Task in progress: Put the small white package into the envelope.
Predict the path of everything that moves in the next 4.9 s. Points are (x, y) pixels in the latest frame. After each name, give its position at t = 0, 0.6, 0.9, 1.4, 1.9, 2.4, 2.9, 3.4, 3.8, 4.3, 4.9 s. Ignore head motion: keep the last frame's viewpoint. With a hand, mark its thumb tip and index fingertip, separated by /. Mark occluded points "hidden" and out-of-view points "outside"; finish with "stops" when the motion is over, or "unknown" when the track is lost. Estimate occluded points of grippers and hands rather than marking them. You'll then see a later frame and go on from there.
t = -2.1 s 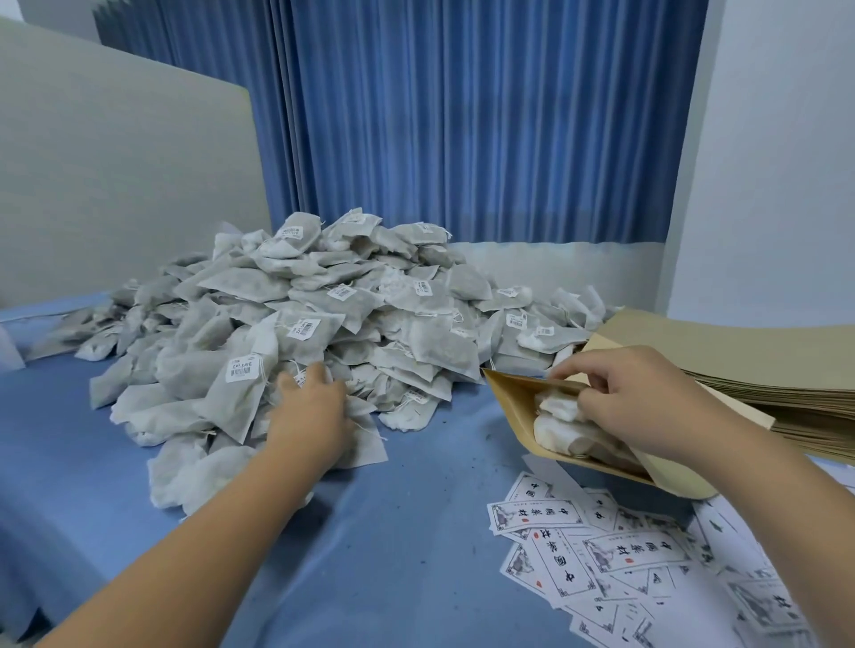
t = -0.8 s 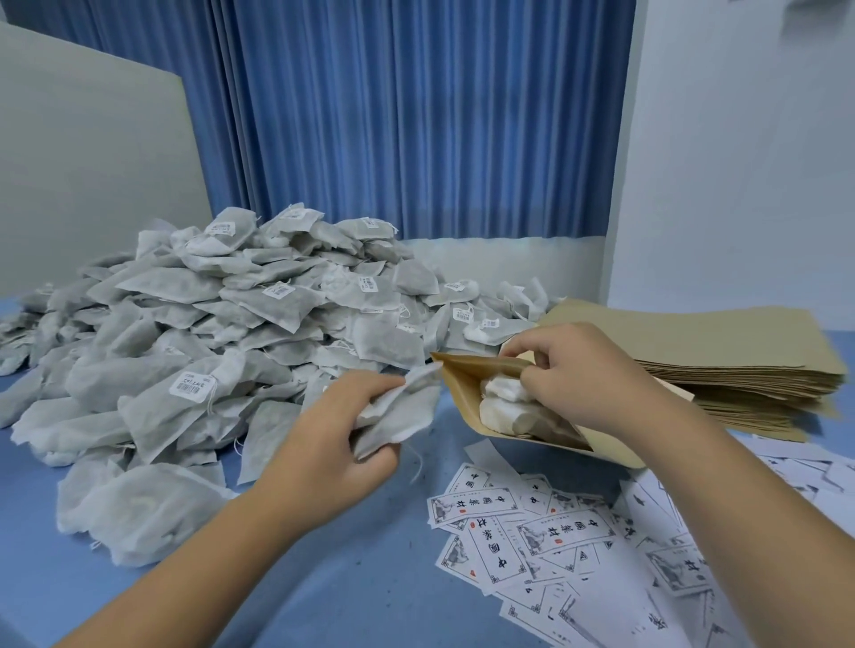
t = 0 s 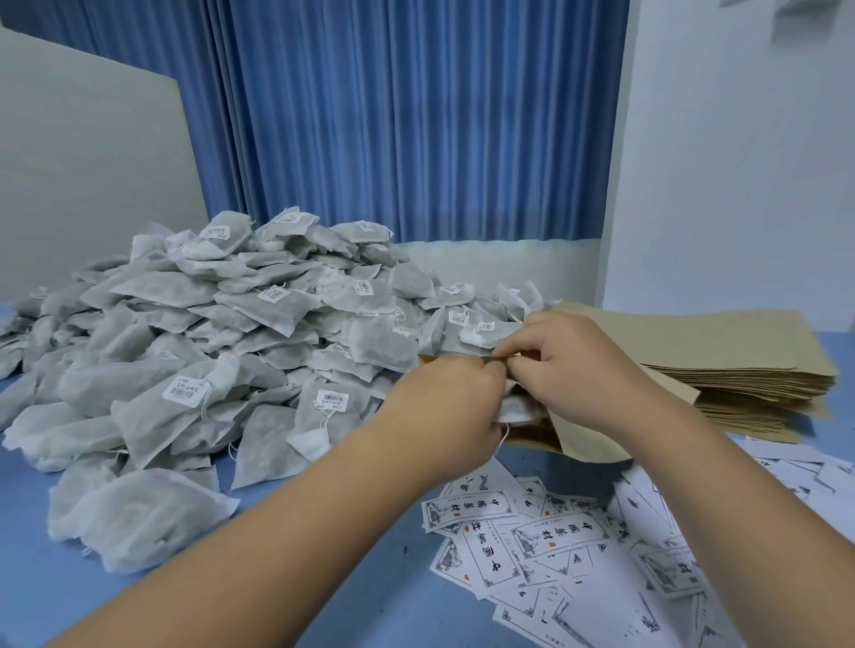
filled kraft paper envelope: (581, 421) (531, 344) (514, 342) (502, 341) (497, 376) (498, 380) (507, 363) (514, 358) (506, 360) (503, 394) (504, 392)
small white sachet: (516, 408) (520, 373) (529, 372) (518, 372) (508, 373) (511, 382) hidden hidden hidden hidden hidden
small white sachet with barcode tag: (325, 417) (325, 417) (325, 417) (325, 417) (339, 411) (369, 418) (513, 400) (527, 413) (539, 408) (531, 420) (535, 419)
left hand: (494, 401)/(499, 370) (513, 385)/(496, 370) (529, 369)/(529, 357) (526, 372)/(536, 373) (364, 426)/(334, 398) (353, 436)/(361, 405) (495, 429)/(514, 388) (505, 389)/(498, 380) (507, 406)/(519, 400) (493, 506)/(495, 476) (425, 485)/(454, 477)
right hand: (514, 363)/(486, 368) (512, 311)/(491, 316) (527, 305)/(506, 307) (536, 299)/(521, 305) (528, 321)/(508, 323) (529, 322)/(503, 323) (526, 322)/(502, 322) (526, 317)/(505, 319) (531, 311)/(509, 315) (525, 326)/(503, 326) (525, 326)/(507, 329)

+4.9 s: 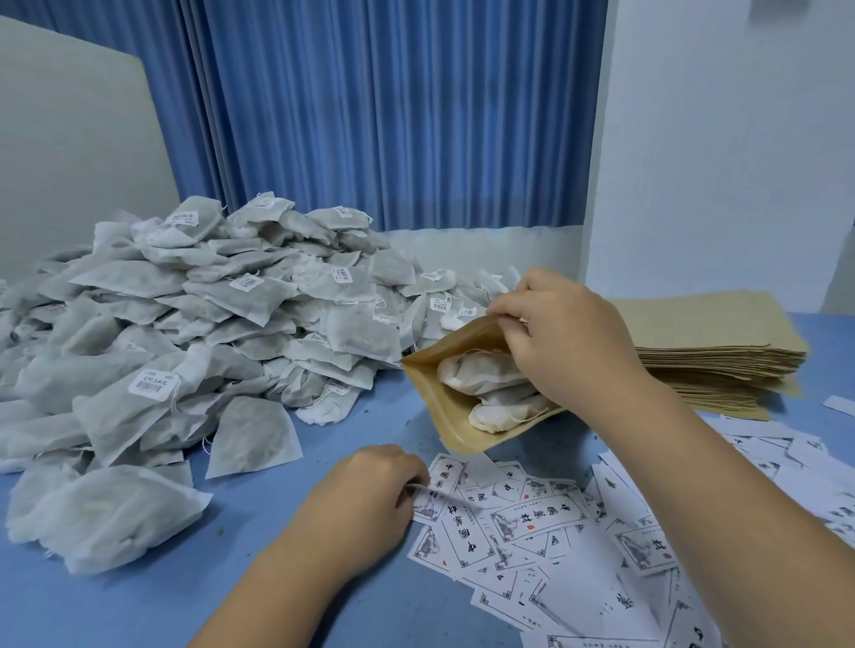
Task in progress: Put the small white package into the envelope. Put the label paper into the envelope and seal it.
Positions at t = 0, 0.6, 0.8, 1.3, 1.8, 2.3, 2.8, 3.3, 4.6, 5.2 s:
filled kraft paper envelope: (481, 377) (482, 374) (485, 373) (486, 367) (490, 355) (484, 366) (475, 334) (524, 344) (540, 330) (535, 328)
small white sachet with barcode tag: (505, 401) (508, 402) (510, 404) (518, 402) (522, 399) (513, 391) (511, 349) (544, 358) hidden hidden
printed white label paper: (444, 496) (439, 406) (470, 425) (495, 436) (493, 432) (491, 426) (485, 384) (538, 373) hidden hidden
left hand: (403, 472)/(433, 463) (417, 413)/(431, 406) (449, 420)/(460, 421) (492, 415)/(487, 416) (498, 405)/(477, 411) (431, 380)/(419, 406) (421, 341)/(426, 361) (488, 348)/(492, 355) (537, 361)/(561, 372) (514, 374)/(539, 371)
right hand: (502, 309)/(484, 313) (503, 309)/(482, 313) (501, 310)/(482, 313) (500, 305)/(481, 311) (502, 302)/(481, 307) (509, 285)/(482, 289) (514, 239)/(486, 250) (544, 315)/(529, 307) (554, 390)/(521, 364) (541, 409)/(517, 348)

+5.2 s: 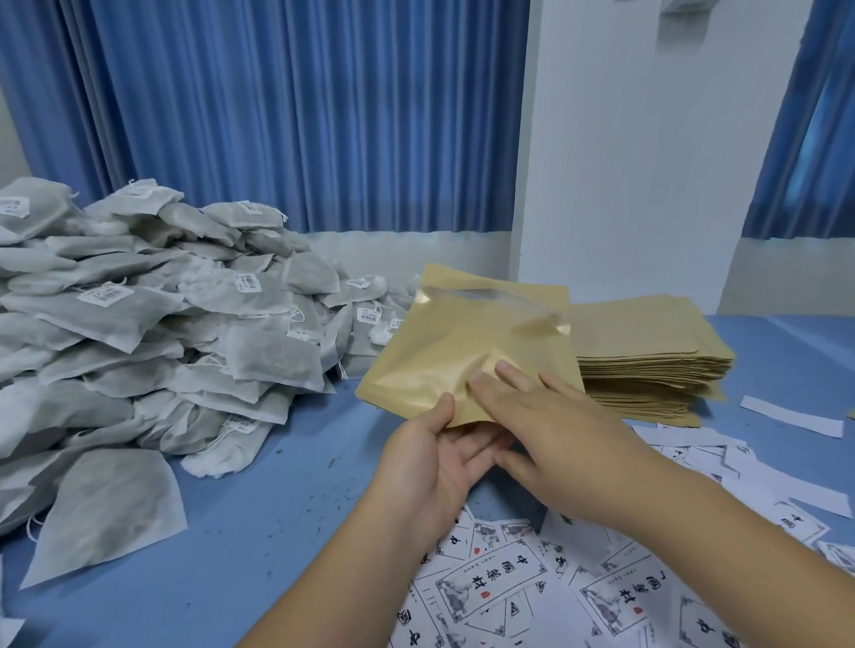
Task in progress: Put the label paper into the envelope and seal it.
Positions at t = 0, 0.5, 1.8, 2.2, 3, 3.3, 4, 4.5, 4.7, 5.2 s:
filled kraft paper envelope: (478, 345) (475, 343) (514, 358) (433, 434) (425, 482) (432, 475) (429, 502) (429, 505) (437, 500) (445, 488)
left hand: (456, 399)/(484, 393) (445, 371)/(502, 371) (412, 438)/(443, 424) (344, 494)/(372, 493) outside (301, 592)/(300, 601) (271, 582)/(283, 578) (283, 606)/(296, 590) (319, 599)/(329, 600) (374, 618)/(382, 613)
right hand: (490, 440)/(460, 369) (516, 418)/(476, 352) (542, 416)/(521, 415) (515, 521)/(460, 503) (496, 596)/(451, 590) (494, 583)/(466, 587) (588, 573)/(566, 568) (570, 566)/(549, 574) (575, 573)/(551, 583) (566, 571)/(541, 583)

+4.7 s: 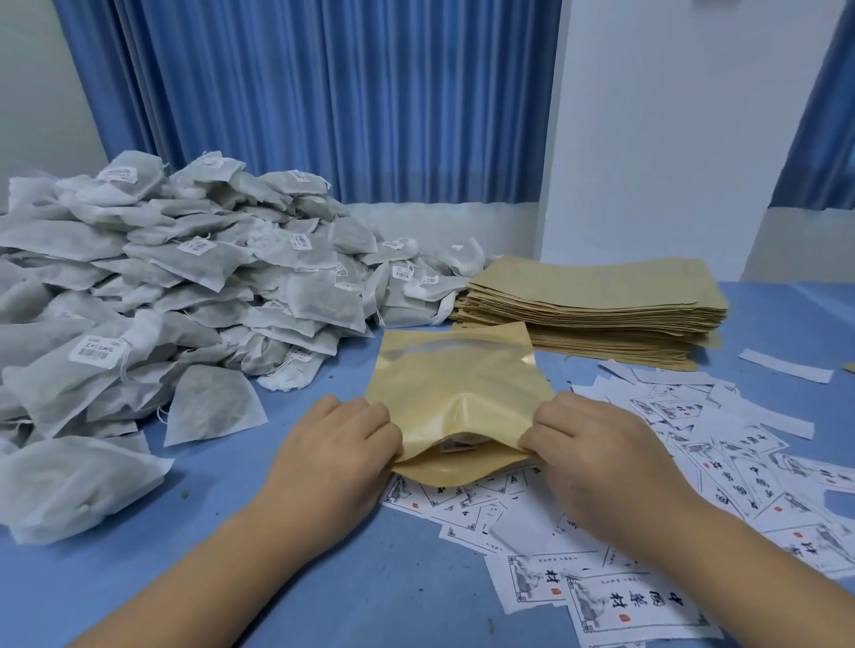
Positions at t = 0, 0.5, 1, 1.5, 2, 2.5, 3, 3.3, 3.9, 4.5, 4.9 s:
filled kraft paper envelope: (457, 397) (461, 390) (468, 386) (472, 387) (473, 384) (476, 383) (528, 319) (666, 334) outside outside outside
left hand: (371, 458)/(378, 458) (409, 478)/(415, 468) (445, 472)/(445, 470) (443, 468)/(444, 462) (455, 420)/(441, 454) (414, 421)/(407, 407) (409, 380)/(400, 364) (697, 401)/(696, 367) outside outside (712, 344)/(723, 346)
right hand: (561, 454)/(541, 455) (553, 451)/(533, 455) (524, 455)/(530, 467) (508, 444)/(514, 454) (531, 483)/(516, 436) (526, 444)/(498, 404) (598, 425)/(567, 378) (771, 480)/(716, 407) outside outside (818, 390)/(791, 383)

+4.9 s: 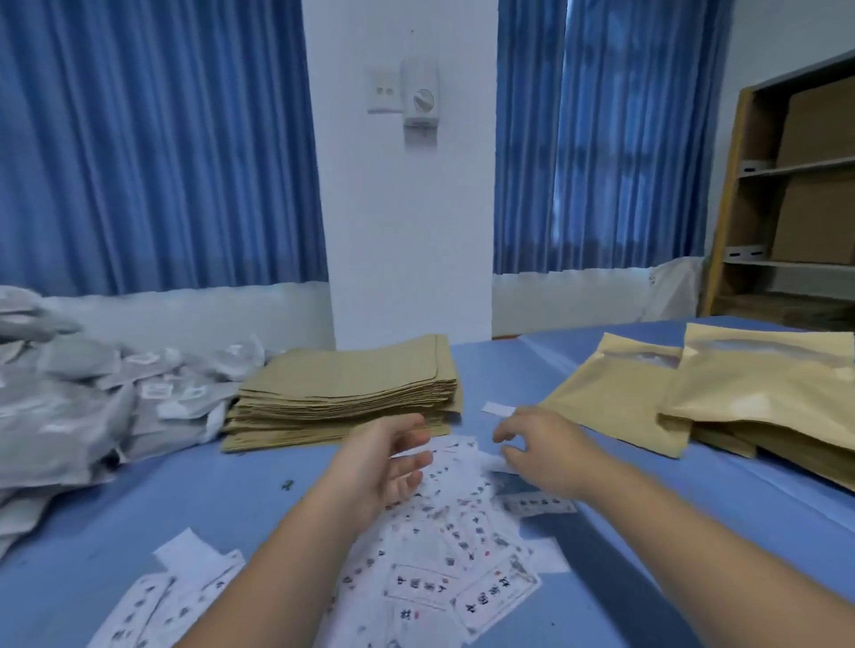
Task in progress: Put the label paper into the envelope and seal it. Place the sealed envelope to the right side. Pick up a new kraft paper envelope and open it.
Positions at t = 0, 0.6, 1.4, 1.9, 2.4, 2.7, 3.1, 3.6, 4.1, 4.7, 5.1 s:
empty kraft paper envelope: (350, 367) (328, 370) (279, 401) (250, 402) (247, 407) (239, 405) (234, 402) (226, 409) (218, 409) stops
left hand: (420, 424)/(429, 423) (195, 498)/(211, 501) (231, 429)/(263, 433) (207, 457)/(226, 442) (238, 462)/(246, 461) (217, 429)/(258, 429) (227, 432)/(254, 424) (229, 465)/(248, 446) (236, 461)/(257, 432) (226, 460)/(243, 444) (235, 481)/(247, 457)
right hand: (502, 438)/(491, 435) (378, 416)/(360, 375) (236, 467)/(244, 463) (301, 443)/(291, 456) (223, 486)/(243, 466) (225, 464)/(224, 449) (231, 454)/(225, 441) (225, 452)/(245, 464) (245, 431)/(245, 446) (220, 441)/(231, 450) (216, 456)/(217, 455)

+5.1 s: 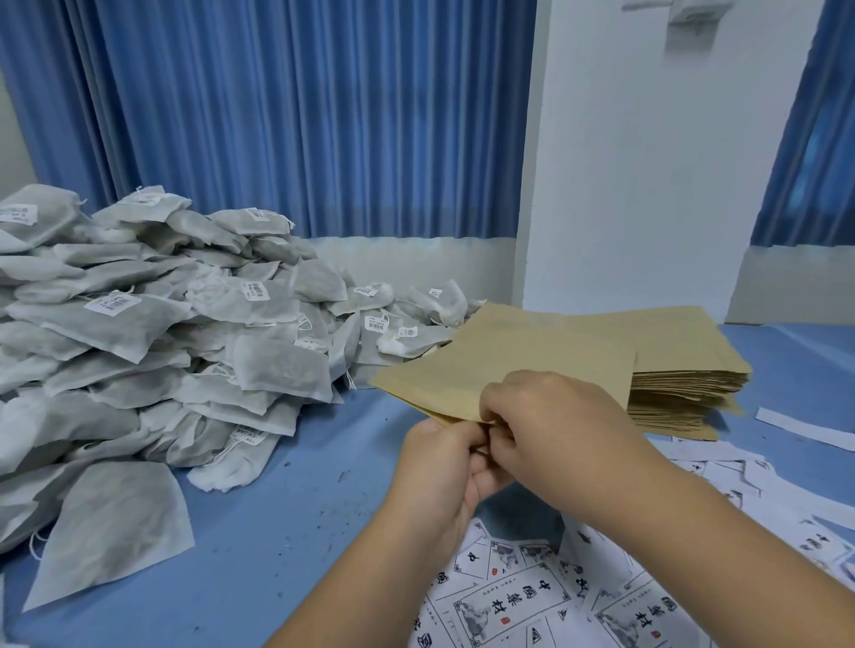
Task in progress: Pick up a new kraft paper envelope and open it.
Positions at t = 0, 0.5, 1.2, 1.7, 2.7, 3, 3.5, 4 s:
empty kraft paper envelope: (508, 361) (503, 364) (503, 363) (507, 369) (536, 422) (536, 417) (513, 430) (498, 412)
left hand: (489, 445)/(508, 421) (488, 447)/(513, 420) (502, 437)/(523, 412) (501, 432)/(519, 434) (538, 441)/(557, 438) (537, 432)/(529, 443) (492, 463)/(522, 420) (444, 441)/(450, 393)
right hand: (483, 414)/(477, 411) (499, 422)/(511, 432) (500, 412)/(521, 429) (493, 418)/(503, 423) (526, 426)/(545, 440) (527, 418)/(589, 422) (518, 411)/(543, 418) (522, 382)/(460, 372)

